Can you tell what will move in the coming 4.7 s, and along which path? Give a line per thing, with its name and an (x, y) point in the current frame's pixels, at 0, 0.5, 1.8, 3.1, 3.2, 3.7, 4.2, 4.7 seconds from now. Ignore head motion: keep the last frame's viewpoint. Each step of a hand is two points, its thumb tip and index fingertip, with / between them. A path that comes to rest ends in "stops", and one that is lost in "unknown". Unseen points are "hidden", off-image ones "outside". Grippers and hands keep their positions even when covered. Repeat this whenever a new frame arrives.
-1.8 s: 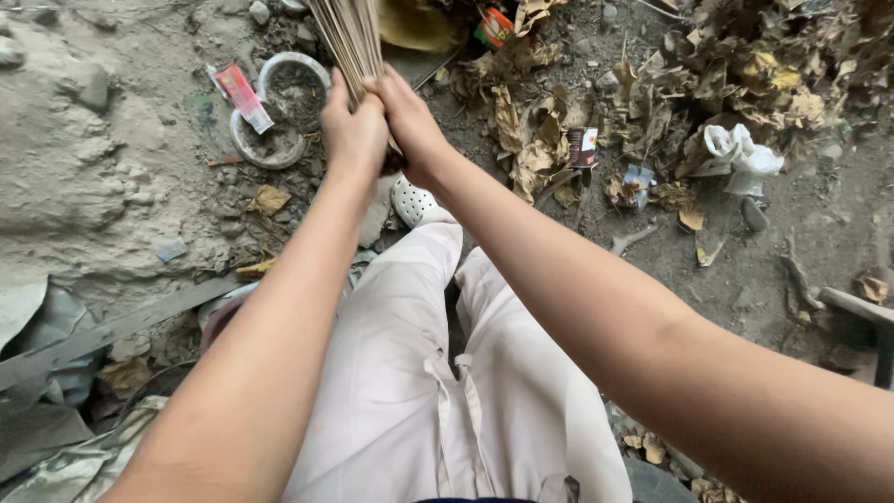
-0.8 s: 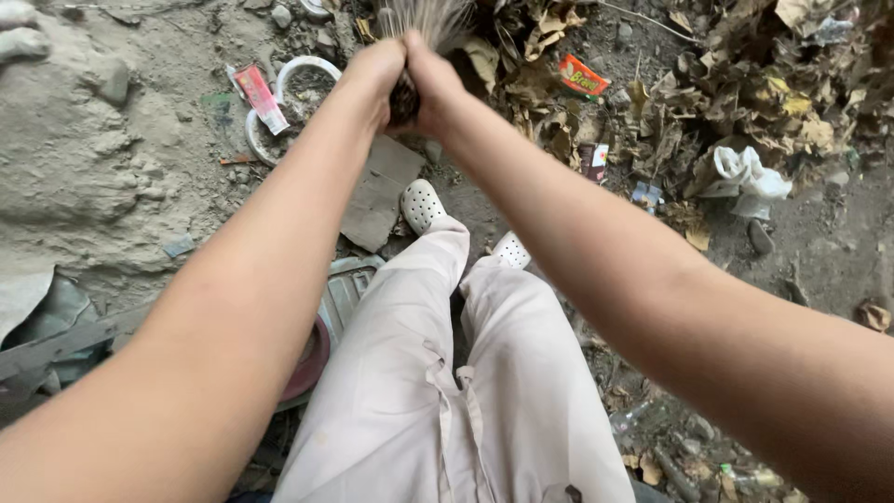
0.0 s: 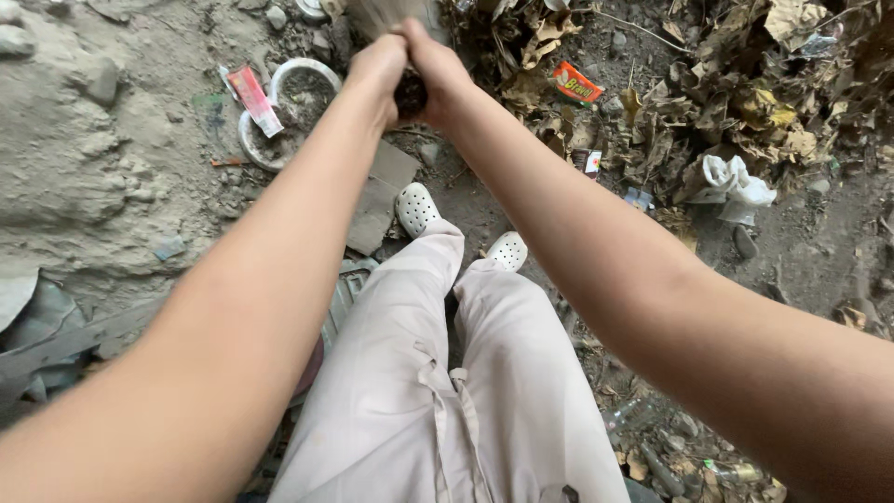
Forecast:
stick broom: (401, 28) (382, 107) (629, 211) (885, 134) (881, 162) (733, 210) outside (731, 184)
pile of dry leaves and litter: (691, 98) (691, 98) (691, 98) (840, 132) (864, 125) outside outside outside
left hand: (406, 42)/(409, 41) (403, 134)/(416, 138) (647, 249)/(644, 240) (839, 169)/(812, 181) (797, 216)/(773, 228) (704, 207)/(693, 230) outside/(873, 26) (698, 188)/(686, 211)
right hand: (401, 28)/(389, 43) (397, 130)/(390, 144) (624, 245)/(604, 249) (872, 168)/(806, 167) (872, 207)/(790, 204) (768, 195)/(734, 190) outside (769, 161)/(718, 165)

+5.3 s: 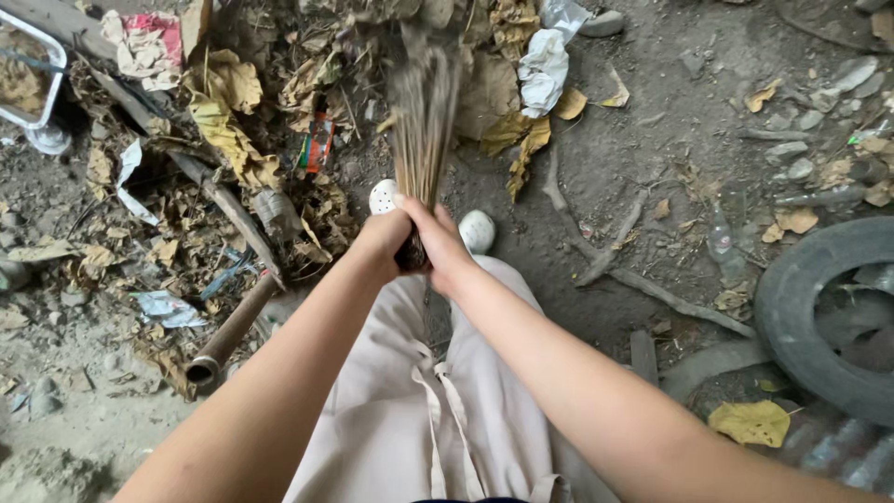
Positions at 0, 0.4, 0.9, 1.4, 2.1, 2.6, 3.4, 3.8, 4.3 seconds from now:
stick broom: (420, 154) (433, 168) (376, 106) outside outside (533, 166) (572, 113) outside outside
pile of dry leaves and litter: (412, 49) (436, 39) outside outside outside outside outside outside outside
left hand: (417, 204)/(428, 220) (426, 185)/(447, 203) (352, 111)/(365, 131) (264, 12)/(271, 37) outside/(303, 3) (505, 215)/(516, 231) (528, 158)/(533, 180) outside (475, 39)/(479, 46)
right hand: (404, 196)/(405, 196) (422, 174)/(410, 196) (337, 101)/(341, 131) outside/(264, 17) outside (512, 205)/(507, 206) (556, 133)/(538, 141) outside (486, 9)/(477, 12)

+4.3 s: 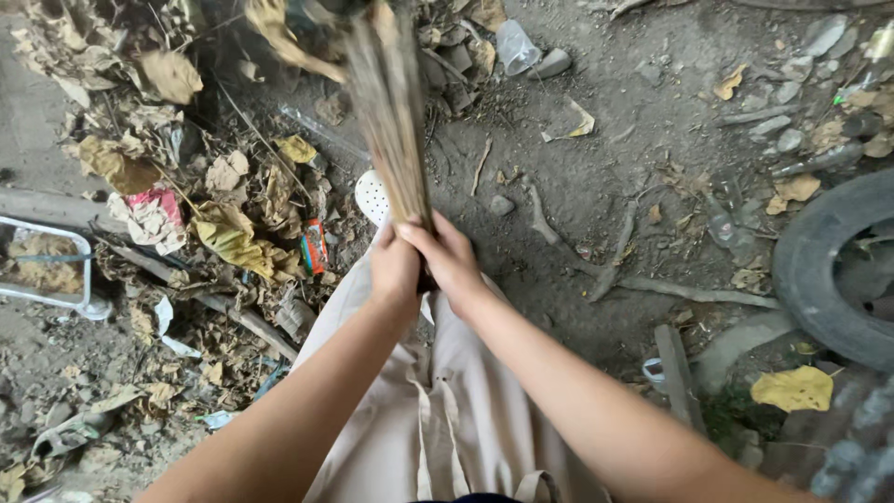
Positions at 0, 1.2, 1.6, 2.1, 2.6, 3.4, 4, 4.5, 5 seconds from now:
stick broom: (397, 147) (506, 100) (567, 56) (575, 5) outside outside outside outside outside
pile of dry leaves and litter: (154, 63) (154, 63) (154, 63) (154, 63) outside outside outside stops
left hand: (411, 223)/(418, 217) (491, 160)/(499, 171) (539, 82)/(538, 100) (556, 65)/(577, 90) outside outside outside outside outside
right hand: (408, 232)/(404, 215) (511, 150)/(498, 147) (567, 55)/(547, 79) (587, 34)/(566, 67) outside outside outside outside outside

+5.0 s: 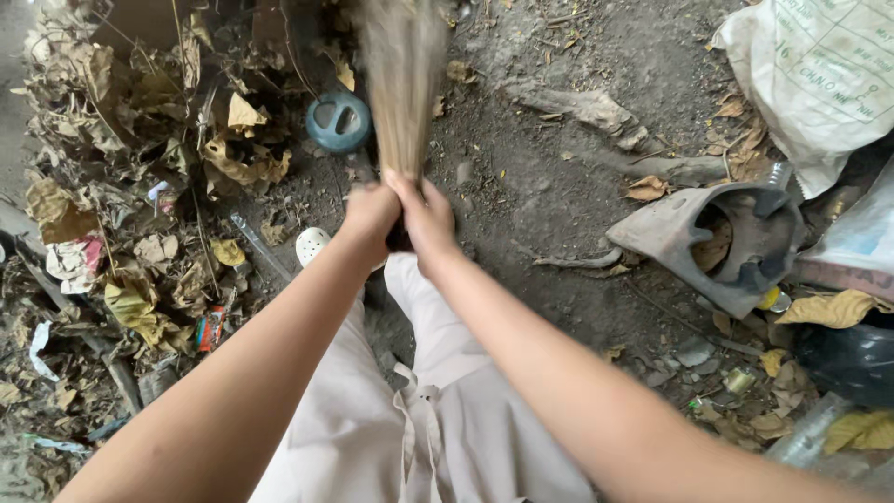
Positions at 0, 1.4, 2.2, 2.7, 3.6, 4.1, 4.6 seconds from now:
stick broom: (402, 112) outside outside outside outside outside outside
left hand: (404, 174)/(404, 186) outside/(507, 22) outside outside outside outside outside
right hand: (396, 177)/(392, 174) outside outside outside outside outside outside

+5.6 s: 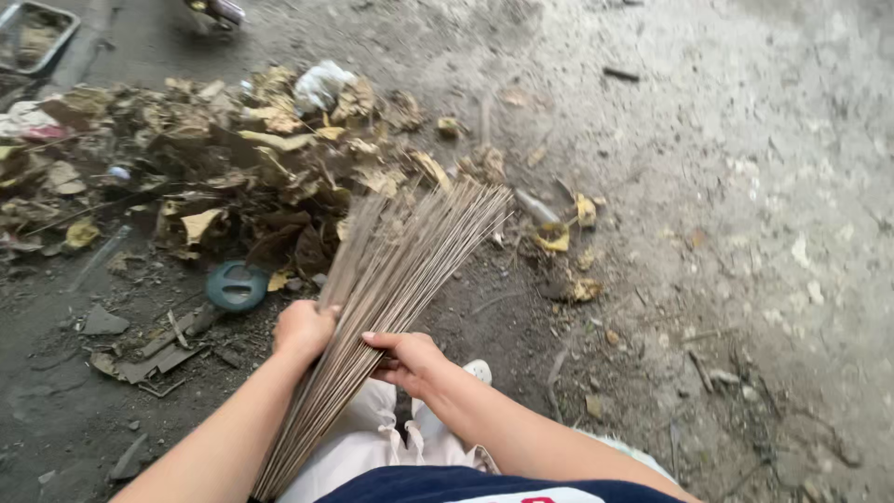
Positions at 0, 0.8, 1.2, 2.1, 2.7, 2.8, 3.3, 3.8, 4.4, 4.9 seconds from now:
stick broom: (374, 307) (267, 230) (167, 228) outside outside outside outside outside outside outside
left hand: (338, 311)/(323, 317) (233, 306)/(261, 317) (142, 323)/(206, 333) outside outside outside outside outside outside outside
right hand: (369, 339)/(367, 341) (285, 215)/(298, 218) (201, 195)/(208, 203) outside outside outside outside outside outside outside

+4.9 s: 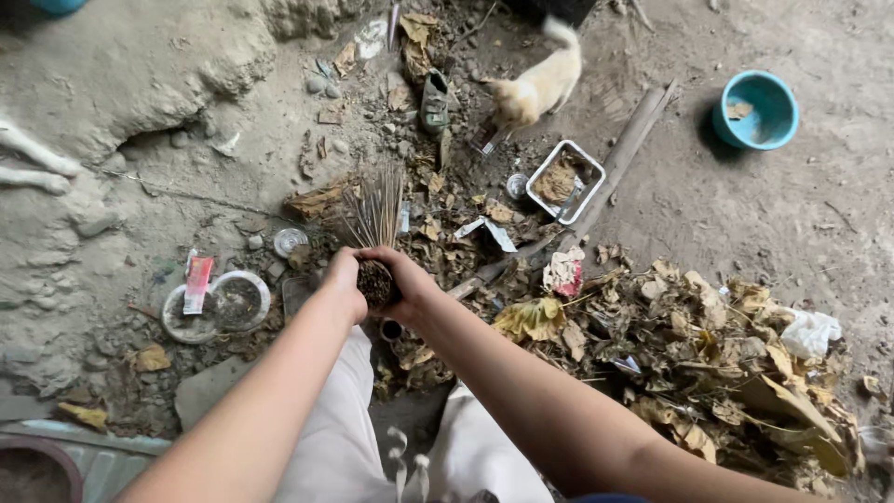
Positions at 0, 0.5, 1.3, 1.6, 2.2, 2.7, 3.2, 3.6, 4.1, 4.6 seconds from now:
stick broom: (376, 235) (306, 180) (431, 199) (523, 245) (604, 278) (492, 285) (661, 372) (551, 353) (593, 361) (644, 403)
pile of dry leaves and litter: (698, 356) (698, 356) (698, 356) (698, 356) (763, 341) (754, 350) (770, 376) (782, 409) stops
left hand: (359, 254)/(368, 259) (308, 193)/(318, 196) (422, 203)/(426, 213) (480, 252)/(481, 261) (593, 280)/(594, 295) (464, 300)/(481, 308) (575, 356)/(571, 374) (527, 363)/(547, 382) (561, 363)/(574, 387) (616, 398)/(619, 419)
right hand: (370, 252)/(363, 258) (296, 186)/(294, 196) (423, 199)/(425, 209) (482, 246)/(484, 255) (595, 283)/(592, 291) (489, 307)/(485, 307) (582, 363)/(597, 389) (547, 380)/(535, 382) (588, 381)/(575, 385) (640, 422)/(626, 418)

